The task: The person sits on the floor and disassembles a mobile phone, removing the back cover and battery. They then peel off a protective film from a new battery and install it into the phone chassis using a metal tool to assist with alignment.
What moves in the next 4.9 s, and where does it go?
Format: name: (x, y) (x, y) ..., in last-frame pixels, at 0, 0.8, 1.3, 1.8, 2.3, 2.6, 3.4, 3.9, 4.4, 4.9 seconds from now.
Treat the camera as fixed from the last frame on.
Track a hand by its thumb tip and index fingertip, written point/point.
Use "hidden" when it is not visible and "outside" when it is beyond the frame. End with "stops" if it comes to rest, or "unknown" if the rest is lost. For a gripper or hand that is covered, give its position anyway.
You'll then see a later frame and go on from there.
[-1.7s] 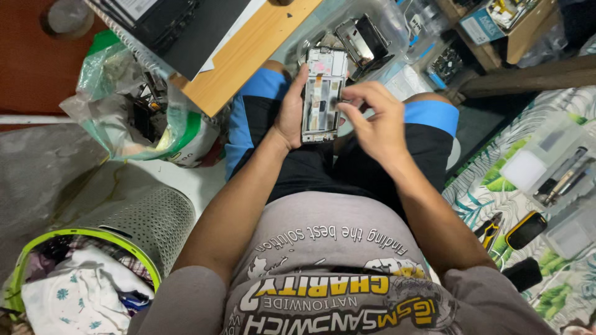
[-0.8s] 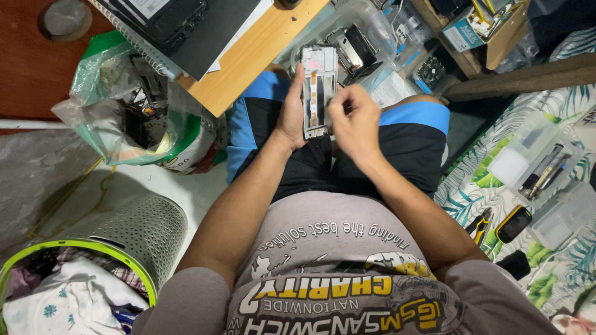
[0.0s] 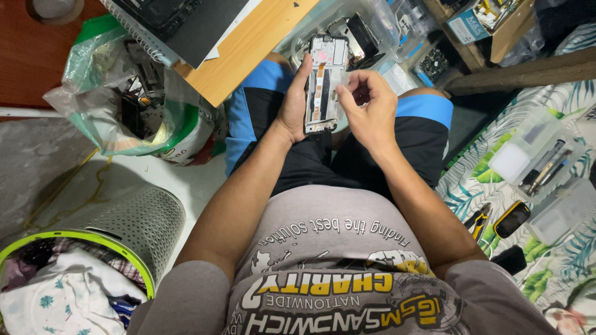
silver phone midframe: (325, 84) (341, 100) (323, 84) (330, 64) (336, 77) (329, 82) (332, 92) (326, 79) stops
translucent plastic film: (339, 95) (354, 95) (365, 96) (228, 133) hidden hidden hidden hidden hidden hidden
left hand: (305, 57)/(344, 61) (331, 77)/(350, 82) (302, 49)/(349, 63) (296, 61)/(333, 58) (311, 54)/(343, 68) (308, 56)/(347, 68) (324, 69)/(347, 84) (306, 55)/(340, 65) (308, 55)/(336, 62) (323, 64)/(327, 56)
right hand: (339, 87)/(350, 82) (334, 107)/(349, 115) (387, 89)/(382, 99) (238, 137)/(252, 135) (130, 100)/(116, 69) (125, 136)/(113, 119) (341, 79)/(349, 74) (338, 114)/(343, 110) (328, 125)/(345, 101) (327, 128)/(333, 109)

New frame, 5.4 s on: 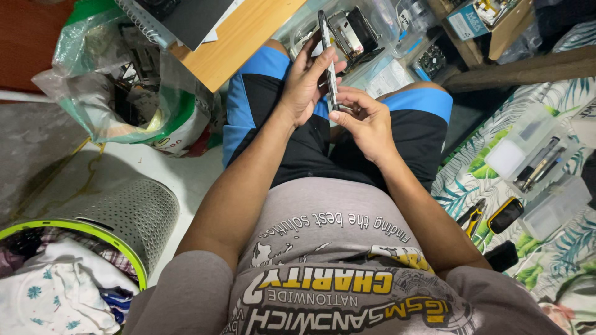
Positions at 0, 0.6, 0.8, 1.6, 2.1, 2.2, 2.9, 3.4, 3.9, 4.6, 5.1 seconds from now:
silver phone midframe: (329, 63) (339, 64) (342, 63) (379, 39) (375, 39) (370, 42) (313, 31) (335, 57) (333, 64) (326, 69) (328, 68)
display panel with orange flex cable: hidden (332, 62) (331, 60) (328, 55) (330, 57) (333, 59) (338, 62) (379, 43) (351, 74) hidden hidden
left hand: (328, 52)/(327, 36) (341, 70)/(337, 41) (338, 67)/(339, 43) (322, 53)/(341, 45) (322, 56)/(336, 52) (323, 57)/(336, 52) (332, 62)/(340, 65) (327, 80)/(325, 34) (327, 75)/(320, 37) (305, 42)/(356, 54) (308, 42)/(357, 51)
right hand: (332, 117)/(335, 98) (338, 115)/(338, 96) (341, 114)/(342, 95) (401, 79)/(384, 63) (400, 79)/(383, 65) (394, 77)/(377, 66) (352, 102)/(348, 104) (382, 66)/(388, 70) (367, 60)/(374, 63) (347, 100)/(344, 92) (348, 97)/(345, 91)

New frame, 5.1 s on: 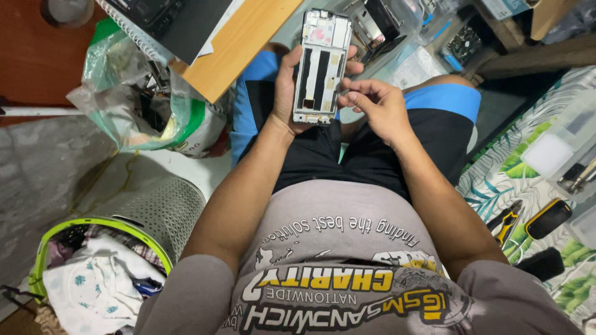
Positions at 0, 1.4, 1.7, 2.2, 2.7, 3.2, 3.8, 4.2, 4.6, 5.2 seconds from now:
silver phone midframe: (321, 68) (329, 68) (331, 60) (405, 20) (542, 20) (503, 22) outside hidden hidden hidden
left hand: (297, 45)/(352, 48) (304, 45)/(349, 44) (320, 56)/(335, 40) (320, 53)/(328, 39) (315, 101)/(311, 73) (308, 100)/(306, 81) (305, 103)/(306, 85) (309, 92)/(307, 77) stops
right hand: (352, 95)/(349, 88) (346, 111)/(341, 111) (359, 93)/(349, 82) (417, 62)/(393, 54) (500, 54)/(503, 46) (503, 40)/(497, 45) outside (521, 2)/outside (454, 6)/(456, 7) (394, 45)/(401, 43)

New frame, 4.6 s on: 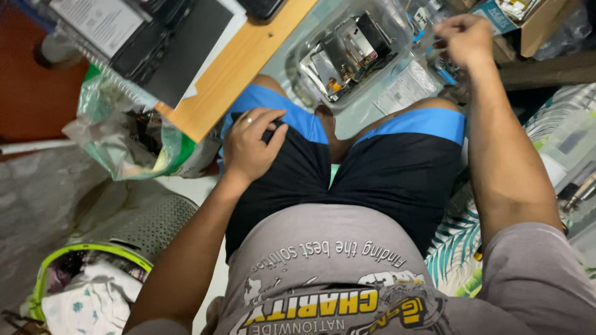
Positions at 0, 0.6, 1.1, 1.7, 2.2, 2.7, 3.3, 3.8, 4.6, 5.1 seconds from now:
left hand: (285, 125)/(282, 114) (285, 129)/(282, 115) (281, 130)/(279, 118) (278, 127)/(276, 116) (295, 139)/(288, 124) (295, 143)/(289, 128) (283, 121)/(280, 112) (293, 130)/(292, 119) stops
right hand: (439, 27)/(441, 28) (379, 68)/(387, 66) (376, 69)/(372, 69) (309, 138)/(310, 136) (308, 134)/(307, 132) (307, 137)/(305, 134) (312, 135)/(307, 126) (408, 57)/(412, 45) outside outside

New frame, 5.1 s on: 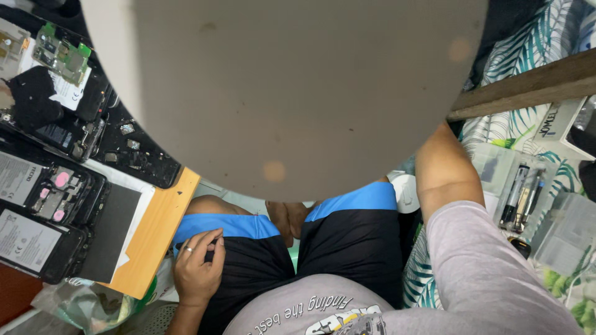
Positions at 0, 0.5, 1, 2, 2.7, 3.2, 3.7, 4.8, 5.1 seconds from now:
black phone with white-labelled battery: (25, 241) (25, 241) (25, 241) (25, 241) (25, 241) (26, 225) (42, 188) (37, 226) (38, 224)
small grey phone chassis: hidden hidden hidden hidden hidden hidden (10, 235) outside outside
black phone battery: hidden hidden hidden hidden hidden hidden (36, 234) (25, 273) (38, 307)
left hand: (221, 240)/(220, 230) (219, 240)/(218, 231) (215, 238)/(213, 229) (207, 242)/(204, 235) (213, 258)/(211, 244) (218, 276)/(213, 263) (142, 282)/(138, 277) (13, 284)/(21, 286) (18, 321)/(5, 304)
right hand: (399, 44)/(395, 44) (399, 40)/(396, 41) (429, 12)/(426, 8) (362, 128)/(363, 122) (80, 263)/(71, 250) (52, 255)/(45, 220) (84, 200)/(92, 201) (83, 252)/(61, 233) (82, 247)/(55, 234)

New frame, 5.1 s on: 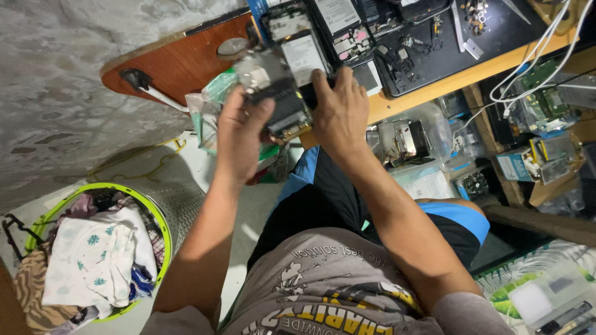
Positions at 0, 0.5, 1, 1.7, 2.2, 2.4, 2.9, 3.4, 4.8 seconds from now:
black phone with white-labelled battery: (301, 56) (313, 67) stops
small grey phone chassis: (273, 91) (369, 142) (404, 169) (411, 174) (409, 179) (410, 180) (409, 181) (405, 176) (410, 175)
black phone battery: (282, 106) (366, 155) (396, 176) (401, 181) (399, 184) (399, 185) (398, 186) (404, 194) (453, 188)
left hand: (268, 103)/(265, 84) (356, 159)/(362, 132) (386, 147)/(417, 168) (396, 155)/(414, 174) (397, 159)/(414, 176) (398, 160)/(412, 175) (398, 161)/(410, 177) (393, 156)/(410, 171) (396, 154)/(419, 169)
right hand: (311, 97)/(315, 73) (394, 169)/(394, 152) (395, 195)/(408, 188) (394, 196)/(421, 177) (390, 199)/(419, 182) (390, 199)/(419, 183) (390, 199)/(420, 185) (400, 198)/(412, 187) (465, 194)/(458, 193)

